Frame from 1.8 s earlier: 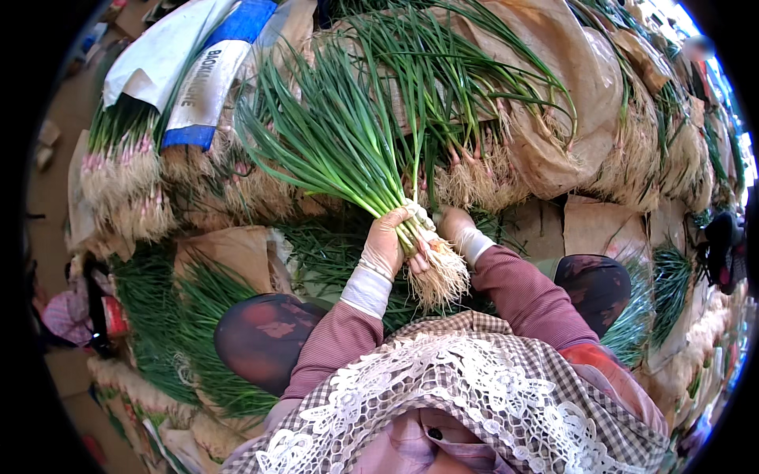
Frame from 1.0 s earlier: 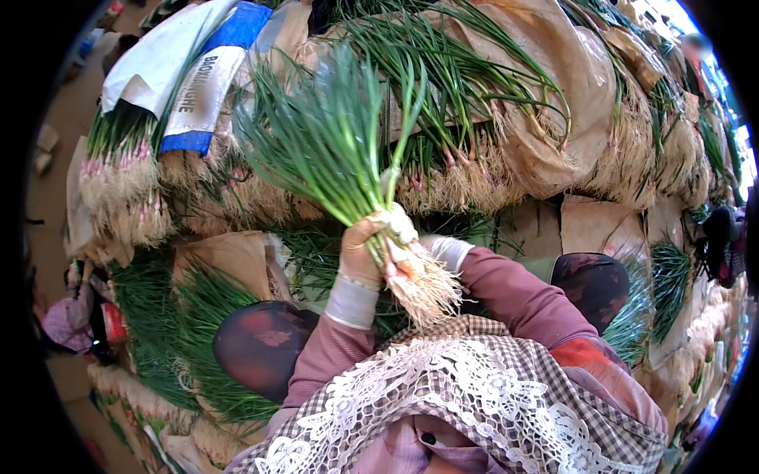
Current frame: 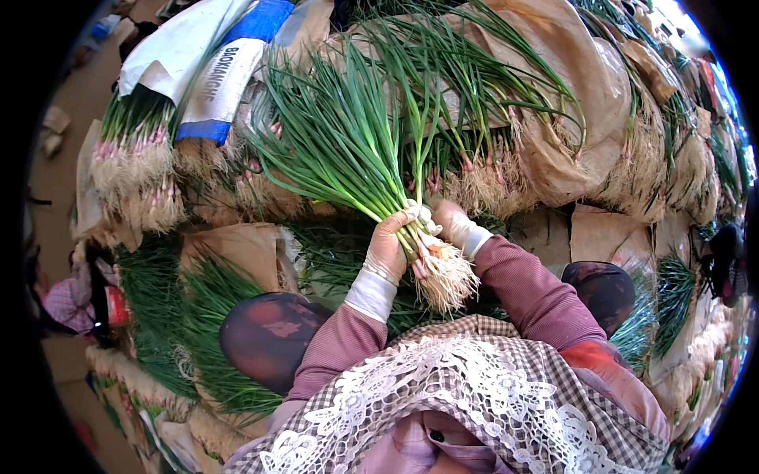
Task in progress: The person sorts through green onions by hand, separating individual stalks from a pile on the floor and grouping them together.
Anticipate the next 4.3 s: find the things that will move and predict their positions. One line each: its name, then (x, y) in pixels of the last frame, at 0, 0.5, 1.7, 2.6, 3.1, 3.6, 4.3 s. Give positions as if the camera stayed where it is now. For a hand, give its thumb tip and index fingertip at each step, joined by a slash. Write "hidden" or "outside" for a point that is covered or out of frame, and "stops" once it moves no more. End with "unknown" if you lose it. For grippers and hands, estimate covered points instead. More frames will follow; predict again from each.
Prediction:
left hand: (411, 215)/(417, 208) (410, 219)/(423, 209) (410, 219)/(422, 209) (406, 216)/(425, 207) (393, 208)/(412, 197) (412, 213)/(429, 206) (387, 209)/(402, 202)
right hand: (416, 196)/(414, 204) (425, 169)/(417, 181) (423, 177)/(414, 182) (442, 207)/(436, 200) (493, 127)/(492, 121) (443, 210)/(431, 221) (466, 231)/(467, 226)

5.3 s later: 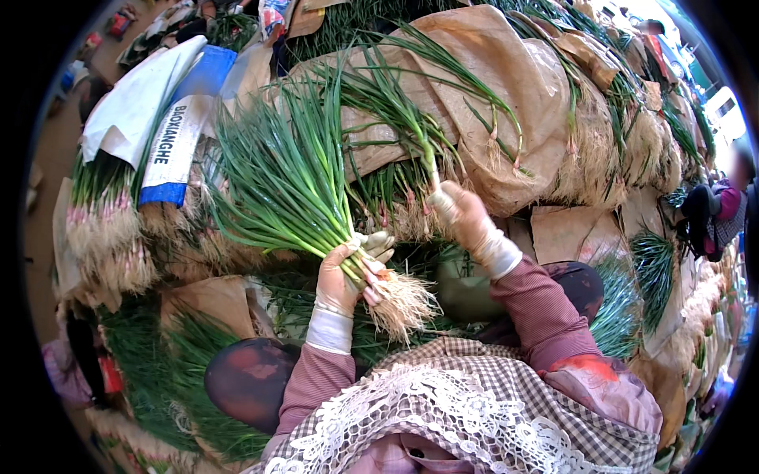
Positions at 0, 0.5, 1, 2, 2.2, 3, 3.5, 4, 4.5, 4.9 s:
large bunch of green onions: (302, 207) (321, 205) (314, 194) (308, 196) (307, 199) (299, 199) (318, 198) (321, 189) (276, 182) (236, 262)
curved green onion stalk: (490, 95) (490, 95) (490, 95) (490, 95) (490, 95) (467, 97) (372, 170) hidden hidden hidden
left hand: (346, 246)/(363, 236) (372, 255)/(389, 247) (352, 253)/(367, 244) (356, 246)/(374, 237) (357, 247)/(375, 237) (339, 243)/(355, 230) (358, 239)/(377, 222) (361, 247)/(379, 225) (284, 227)/(300, 210) (157, 438)/(163, 428)
right hand: (431, 199)/(431, 201) (380, 211)/(373, 224) (385, 253)/(385, 256) (479, 157)/(477, 168) (526, 136)/(523, 141) (473, 144)/(477, 140) (412, 215)/(403, 221) (410, 247)/(407, 243) (522, 191)/(516, 204) (466, 182)/(464, 187)

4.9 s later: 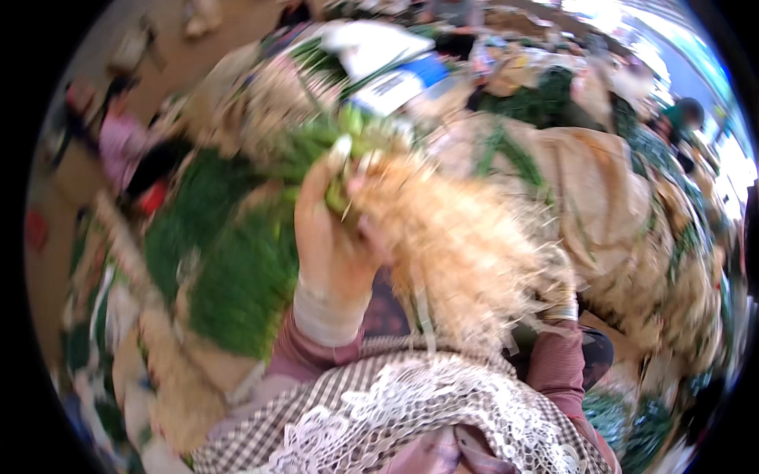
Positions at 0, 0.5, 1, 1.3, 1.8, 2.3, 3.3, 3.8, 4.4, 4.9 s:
large bunch of green onions: (379, 190) (199, 238) (232, 284) (218, 287) (320, 196) stops
small bunch of thin green onions: hidden hidden hidden hidden hidden hidden (465, 186) (465, 202) (445, 204) (437, 187)
left hand: (327, 154)/(353, 150) (189, 211)/(200, 200) (279, 291)/(289, 293) (272, 308)/(265, 318) (312, 315)/(303, 291) (306, 323)/(297, 301) (429, 228)/(441, 240) (450, 225)/(465, 238) (466, 240)/(479, 254) (452, 208)/(467, 217)
right hand: (553, 247)/(550, 250) (546, 248)/(537, 246) (531, 257)/(526, 258) (526, 259)/(522, 262) (516, 268)/(511, 272) (514, 282)/(510, 272) (465, 232)/(468, 233) (460, 221)/(456, 236) (534, 227)/(535, 229) (541, 209)/(547, 209)

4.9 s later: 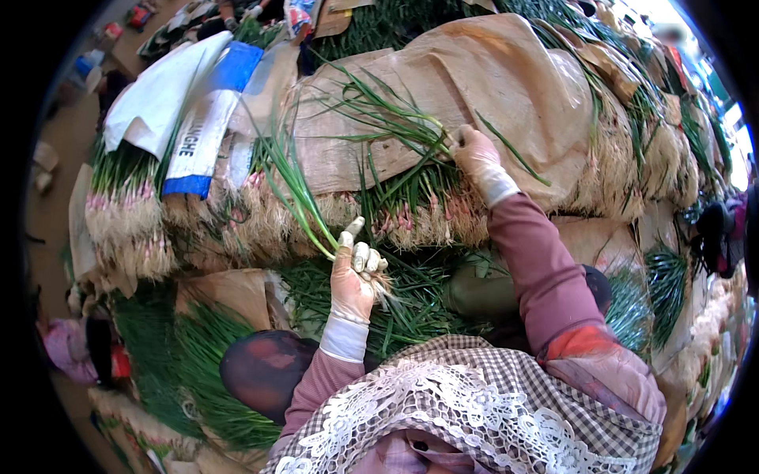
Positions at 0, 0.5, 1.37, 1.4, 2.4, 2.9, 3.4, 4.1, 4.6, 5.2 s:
small bunch of thin green onions: (311, 219) (345, 230) (357, 228) (357, 228) (345, 228) (306, 218) (327, 215) (360, 220) (371, 224) (681, 241)
thin green onion stalk: (415, 122) (378, 207) (384, 210) (386, 210) (404, 195) (433, 285) hidden hidden hidden hidden
left hand: (343, 233)/(367, 226) (370, 246)/(385, 260) (366, 252)/(382, 279) (366, 252)/(383, 280) (369, 252)/(389, 264) (335, 244)/(359, 245) (365, 251)/(386, 253) (380, 255)/(399, 255) (407, 262)/(414, 268) (414, 278)/(415, 283)
right hand: (451, 146)/(457, 140) (412, 248)/(395, 263) (367, 228)/(360, 241) (362, 229)/(356, 241) (402, 199)/(392, 206) (405, 230)/(408, 219) (449, 189)/(453, 185) (395, 220)/(391, 224) (386, 252)/(382, 251) (680, 248)/(672, 243)

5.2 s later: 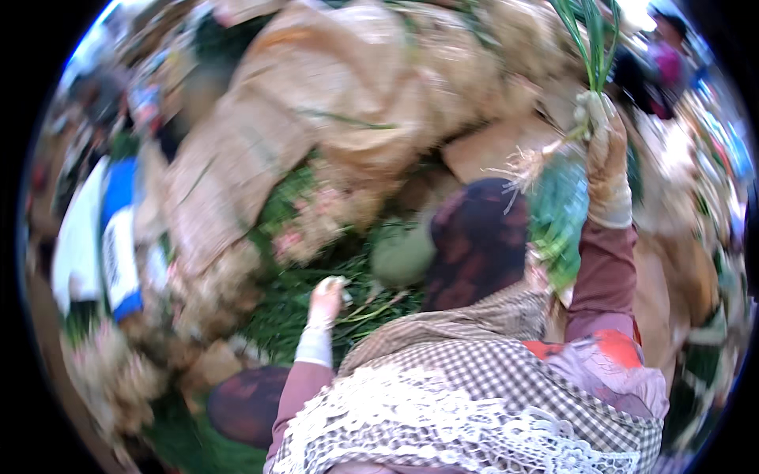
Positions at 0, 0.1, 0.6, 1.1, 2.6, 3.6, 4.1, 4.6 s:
small bunch of thin green onions: (591, 89) (632, 132) (555, 240) hidden hidden hidden hidden hidden
brown woven sack: (285, 107) (285, 107) (285, 107) (285, 107) (210, 214) outside (566, 100) (478, 163)
left hand: (341, 280)/(346, 284) (338, 282)/(343, 288) (342, 297)/(342, 300) (338, 295)/(339, 296) (245, 299)/(272, 278) (276, 264)/(288, 251) (267, 279)/(277, 270) (304, 272)/(316, 265)
right hand: (593, 97)/(580, 98) (632, 132)/(619, 133) (548, 252)/(551, 252) (413, 126)/(433, 130) (254, 223)/(233, 200) (631, 48)/(646, 25) (613, 124)/(615, 119) (493, 190)/(488, 181)

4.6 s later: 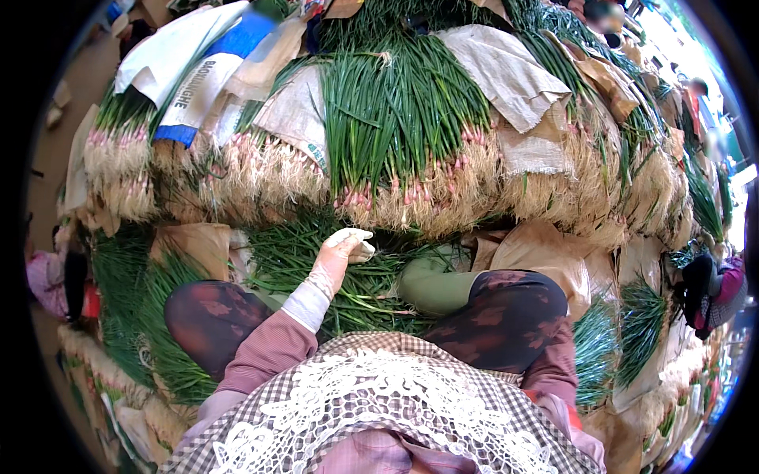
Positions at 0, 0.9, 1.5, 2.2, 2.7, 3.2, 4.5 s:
handful of green onions: (463, 113) (453, 68) (422, 131) stops
few green onion stalks: hidden hidden hidden (379, 172) (369, 169) (308, 158) (365, 195)
left hand: (355, 234)/(368, 236) (362, 234)/(375, 232) (366, 227)/(377, 231) (379, 218)/(396, 219) (356, 212)/(369, 231) (338, 201)/(360, 207) (360, 221)/(385, 247)
right hand: (532, 283)/(533, 272) (488, 103)/(497, 77) (473, 132)/(475, 131) (387, 239)/(398, 231) (374, 199)/(378, 207) (437, 161)/(446, 163) (359, 194)/(350, 198)

